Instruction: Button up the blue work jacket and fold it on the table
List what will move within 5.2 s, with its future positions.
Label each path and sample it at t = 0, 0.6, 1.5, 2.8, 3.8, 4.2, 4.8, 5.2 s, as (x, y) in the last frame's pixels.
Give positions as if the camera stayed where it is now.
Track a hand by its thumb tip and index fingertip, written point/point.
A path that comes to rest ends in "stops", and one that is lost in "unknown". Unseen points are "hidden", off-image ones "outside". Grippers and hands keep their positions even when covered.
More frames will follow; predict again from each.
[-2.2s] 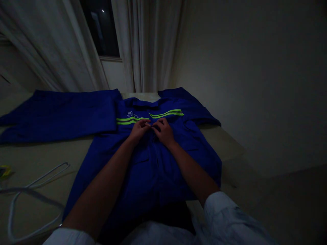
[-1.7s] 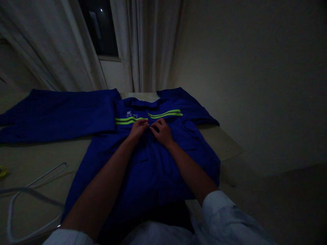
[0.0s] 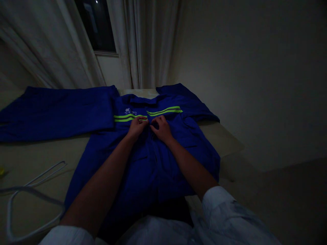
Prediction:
left hand: (151, 120)/(147, 119) (149, 128)/(152, 122) (152, 140)/(153, 141) (152, 141)/(156, 136) (151, 139)/(154, 136) (154, 138)/(154, 135) (154, 139)/(151, 133) (154, 137)/(150, 132)
right hand: (151, 125)/(151, 122) (153, 131)/(153, 126) (158, 130)/(157, 130) (157, 140)/(156, 138) stops

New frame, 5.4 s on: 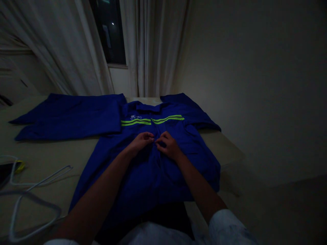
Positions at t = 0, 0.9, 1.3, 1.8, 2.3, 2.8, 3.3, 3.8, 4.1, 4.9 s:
left hand: (157, 140)/(153, 137) (154, 139)/(152, 136) (157, 141)/(153, 138) (157, 140)/(152, 137) (156, 139)/(152, 136) (155, 139)/(152, 136) (156, 139)/(154, 136) (155, 151)/(156, 144) (157, 148)/(159, 146) (159, 151)/(159, 147)
right hand: (156, 144)/(155, 143) (156, 145)/(154, 142) (158, 144)/(157, 141) (157, 145)/(157, 140) (157, 148)/(155, 146) (157, 147)/(154, 144) (156, 146)/(155, 144) (160, 137)/(161, 137) (160, 137)/(161, 137) (170, 170)/(171, 163)

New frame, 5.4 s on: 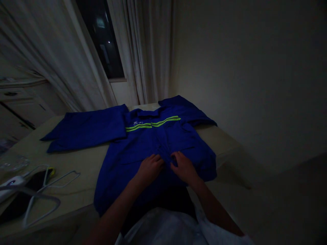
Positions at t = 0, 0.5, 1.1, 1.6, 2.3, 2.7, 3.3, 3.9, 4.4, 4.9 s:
right hand: (172, 163)/(169, 157) (167, 162)/(166, 162) (167, 163)/(166, 162) (166, 160)/(167, 166) (166, 164)/(164, 162) stops

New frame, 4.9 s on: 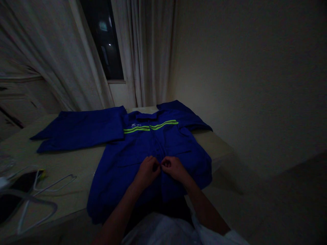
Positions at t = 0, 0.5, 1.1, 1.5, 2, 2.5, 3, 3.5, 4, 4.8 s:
left hand: (157, 166)/(158, 168) (157, 170)/(157, 172) (156, 177)/(163, 170) (156, 176)/(162, 172) (156, 176)/(162, 171) (156, 174)/(160, 168) (156, 173)/(160, 168) (156, 173)/(160, 168) (154, 175)/(161, 168) (156, 172)/(160, 170)
right hand: (162, 167)/(160, 166) (161, 166)/(160, 167) (162, 165)/(161, 166) (160, 167)/(160, 166) (161, 165)/(160, 167) (160, 170)/(159, 170) (160, 171)/(159, 171) (160, 173)/(159, 173) (160, 176)/(160, 176) (162, 175)/(160, 175)

